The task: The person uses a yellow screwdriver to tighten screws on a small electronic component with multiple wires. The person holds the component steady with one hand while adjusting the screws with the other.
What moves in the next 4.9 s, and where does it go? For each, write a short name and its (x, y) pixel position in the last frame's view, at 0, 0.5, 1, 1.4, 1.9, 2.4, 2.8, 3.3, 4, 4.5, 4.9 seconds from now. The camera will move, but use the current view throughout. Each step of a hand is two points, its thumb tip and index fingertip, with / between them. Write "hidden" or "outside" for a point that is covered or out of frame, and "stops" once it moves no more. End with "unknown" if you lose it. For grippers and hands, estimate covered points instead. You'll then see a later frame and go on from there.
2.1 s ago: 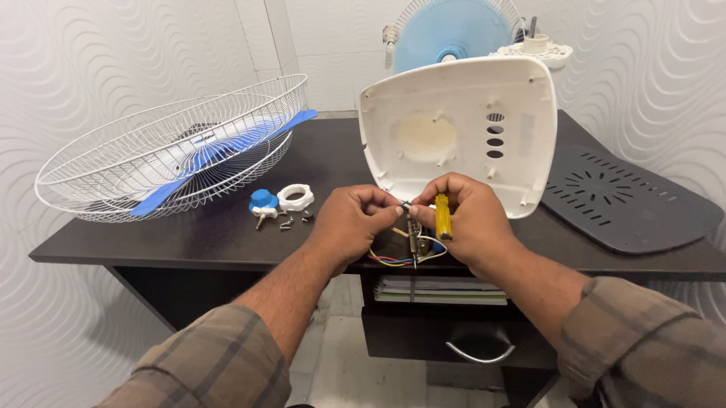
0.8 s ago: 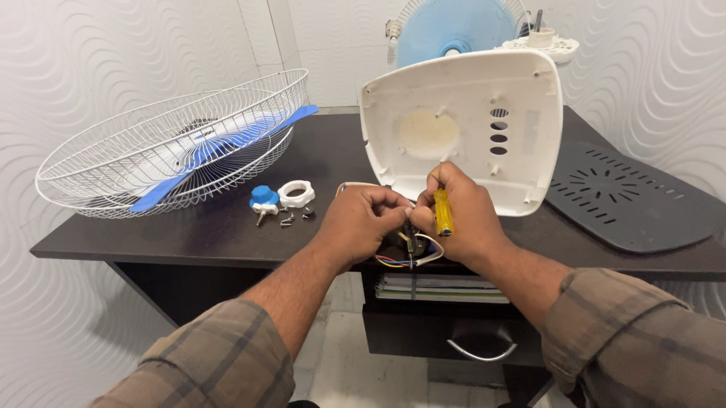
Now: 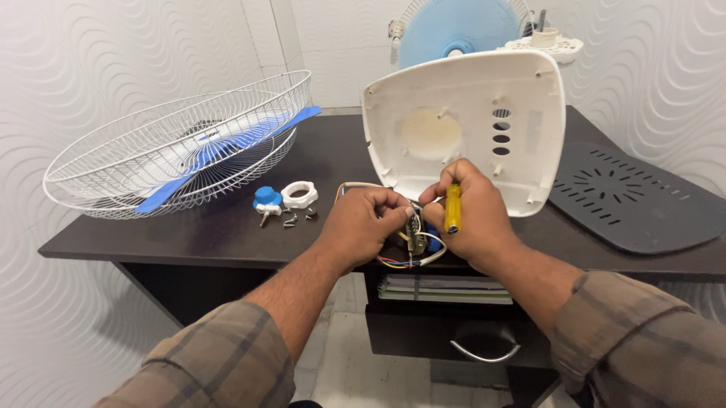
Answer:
yellow screwdriver: (453, 207) (453, 208) (449, 210) (457, 205) (461, 203) (461, 207) (458, 210) (466, 189) (494, 186) (454, 205) (474, 204)
switch assembly with blue buttons: (416, 233) (416, 233) (418, 235) (417, 235) (417, 235) (417, 236) (416, 235) (417, 235) (418, 239) (417, 238) (431, 235)
left hand: (409, 212)/(408, 216) (409, 209)/(410, 213) (410, 209)/(411, 212) (410, 211)/(408, 214) (410, 211)/(406, 214) (409, 209)/(407, 214) (409, 205)/(410, 214) (406, 204)/(405, 215) (410, 212)/(408, 215) (396, 212)/(394, 213) (397, 229)/(393, 227)
right hand: (427, 211)/(441, 191) (419, 208)/(437, 195) (419, 211)/(433, 198) (419, 208)/(438, 193) (423, 206)/(439, 193) (421, 205)/(440, 193) (424, 209)/(443, 193) (434, 181)/(427, 184) (450, 185)/(434, 200) (414, 220)/(422, 200) (439, 197)/(424, 197)

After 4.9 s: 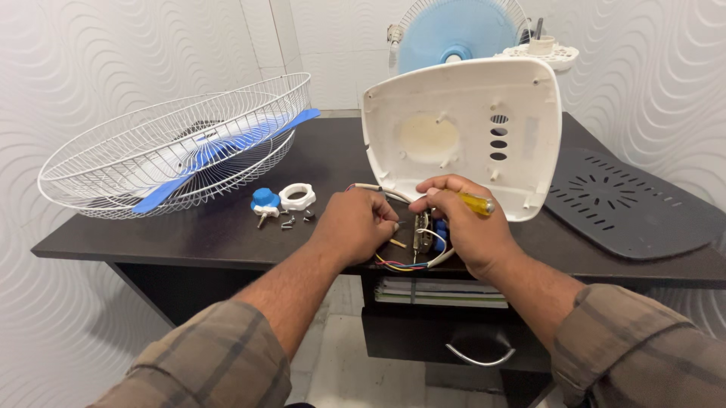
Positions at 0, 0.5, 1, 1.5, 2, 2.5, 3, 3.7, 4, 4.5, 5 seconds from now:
yellow screwdriver: (468, 203) (445, 180) (427, 160) (423, 157) (429, 169) (426, 171) (431, 170) (460, 161) (435, 168) (430, 170) (429, 172)
right hand: (433, 195)/(419, 195) (416, 182)/(416, 179) (411, 177)/(417, 195) (409, 176)/(414, 188) (407, 190)/(415, 194) (404, 197)/(426, 158) (407, 190)/(440, 135) (434, 181)/(474, 125) (408, 191)/(447, 130) (404, 195)/(440, 133) (404, 195)/(438, 135)

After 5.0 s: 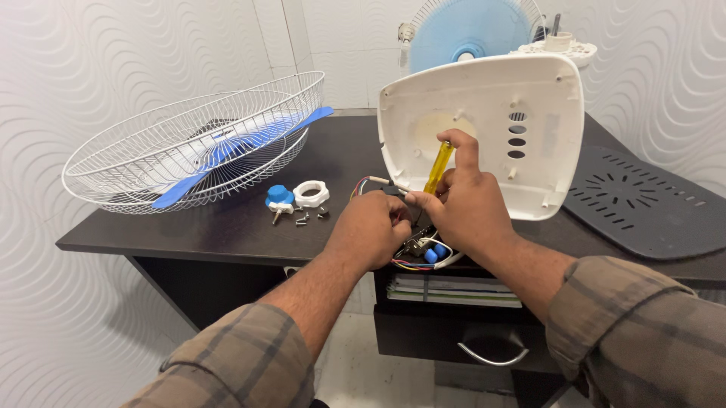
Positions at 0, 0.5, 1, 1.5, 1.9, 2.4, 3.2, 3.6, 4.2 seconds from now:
yellow screwdriver: (437, 172) (436, 171) (443, 170) (434, 173) (459, 164) (479, 138) (476, 131) (446, 155) (466, 139)
switch assembly with blue buttons: (425, 245) (425, 245) (425, 245) (425, 246) (430, 243) (441, 263) stops
multicolored wire bundle with white sleeve: (422, 266) (421, 267) (421, 268) (423, 267) (425, 265) (424, 238) (441, 209) (441, 210) (453, 202)
left hand: (405, 223)/(398, 225) (404, 224)/(396, 227) (406, 223)/(399, 226) (407, 223)/(397, 225) (409, 218)/(407, 218) (406, 180)/(404, 177) (414, 129)/(412, 128) (410, 138)/(414, 140) (416, 142)/(412, 142)
right hand: (412, 195)/(446, 136) (413, 197)/(445, 136) (416, 191)/(453, 134) (413, 196)/(440, 138) (430, 179)/(476, 125) (460, 158)/(462, 124) (427, 142)/(424, 147) (414, 175)/(421, 155) (436, 152)/(440, 147)

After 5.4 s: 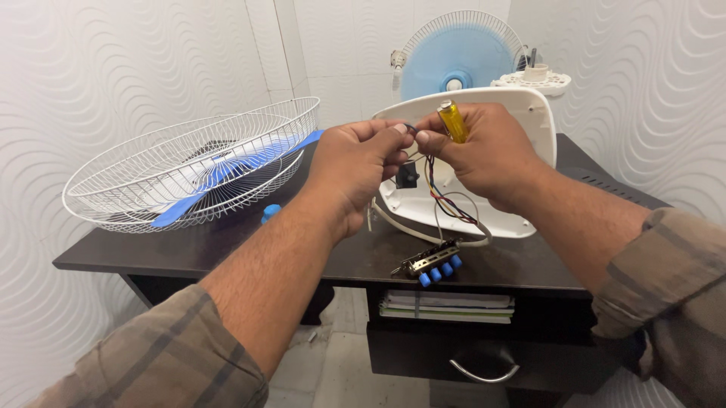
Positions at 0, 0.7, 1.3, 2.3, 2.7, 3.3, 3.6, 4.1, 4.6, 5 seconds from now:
yellow screwdriver: (454, 124) (461, 119) (454, 122) (453, 121) (451, 127) (457, 122) (457, 124) (456, 125) (452, 133) (471, 133)
left hand: (406, 132)/(412, 137) (412, 129)/(412, 128) (406, 127)/(409, 126) (399, 122)/(406, 134) (401, 124)/(402, 132) (382, 125)/(390, 136) (413, 132)/(416, 138) (402, 135)/(409, 140) (382, 136)/(391, 159) (425, 289)/(403, 253)
right hand: (421, 139)/(416, 140) (419, 133)/(422, 136) (418, 134)/(423, 134) (419, 131)/(422, 132) (419, 137)/(422, 136) (423, 135)/(425, 133) (422, 138)/(423, 137) (422, 138)/(424, 138) (418, 145)/(419, 144) (440, 142)/(441, 138)

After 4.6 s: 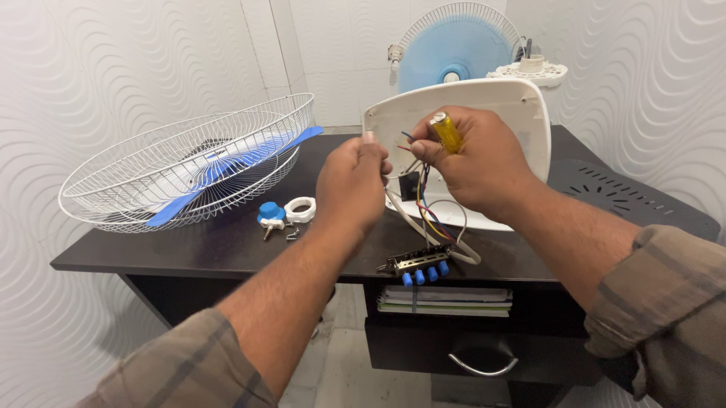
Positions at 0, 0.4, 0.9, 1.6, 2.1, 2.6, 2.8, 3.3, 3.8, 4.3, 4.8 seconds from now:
yellow screwdriver: (448, 134) (467, 134) (472, 152) (454, 170) (457, 169) (457, 168) (460, 163) (457, 160) (455, 161) (446, 170) (434, 194)
switch assembly with blue buttons: (419, 263) (418, 262) (379, 188) (396, 171) (398, 171) (394, 174) (380, 188) (379, 182) (381, 182) (381, 185) (379, 195)
multicolored wire bundle with white sleeve: (430, 216) (441, 213) (433, 224) (432, 234) (436, 234) (431, 234) (428, 227) (427, 230) (431, 240) (426, 237) (435, 239)
left hand: (376, 137)/(386, 161) (422, 294)/(400, 256) (372, 182)/(348, 166) (377, 150)/(394, 153) (379, 147)/(398, 157) (376, 146)/(398, 158) (366, 174)/(370, 149) (411, 175)/(409, 169) (405, 177)/(400, 175) (402, 182)/(396, 182) (397, 187)/(409, 200)
right hand: (413, 147)/(414, 146) (436, 143)/(436, 139) (440, 156)/(438, 155) (422, 178)/(413, 193) (422, 178)/(413, 190) (417, 175)/(413, 187) (423, 173)/(416, 183) (422, 170)/(416, 185) (419, 171)/(413, 191) (418, 187)/(411, 201) (411, 195)/(421, 195)

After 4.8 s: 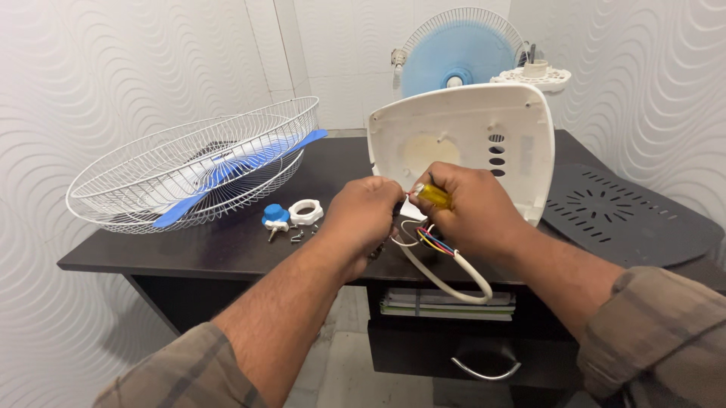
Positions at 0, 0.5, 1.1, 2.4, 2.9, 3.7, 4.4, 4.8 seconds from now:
yellow screwdriver: (434, 196) (452, 184) (453, 186) (456, 184) (452, 188) (455, 187) (465, 191) (462, 193)
multicolored wire bundle with white sleeve: (436, 241) (447, 239) (449, 243) (454, 238) (451, 243) (447, 251) (436, 244) (437, 245)
left hand: (397, 189)/(409, 202) (413, 205)/(413, 205) (413, 203)/(409, 200) (414, 200)/(417, 196) (414, 199)/(413, 204) (415, 201)/(414, 207) (411, 197)/(415, 205) (411, 193)/(414, 199)
right hand: (412, 198)/(421, 198) (425, 198)/(422, 208) (422, 200)/(423, 213) (429, 197)/(429, 207) (425, 202)/(425, 212) (429, 205)/(426, 210) stops

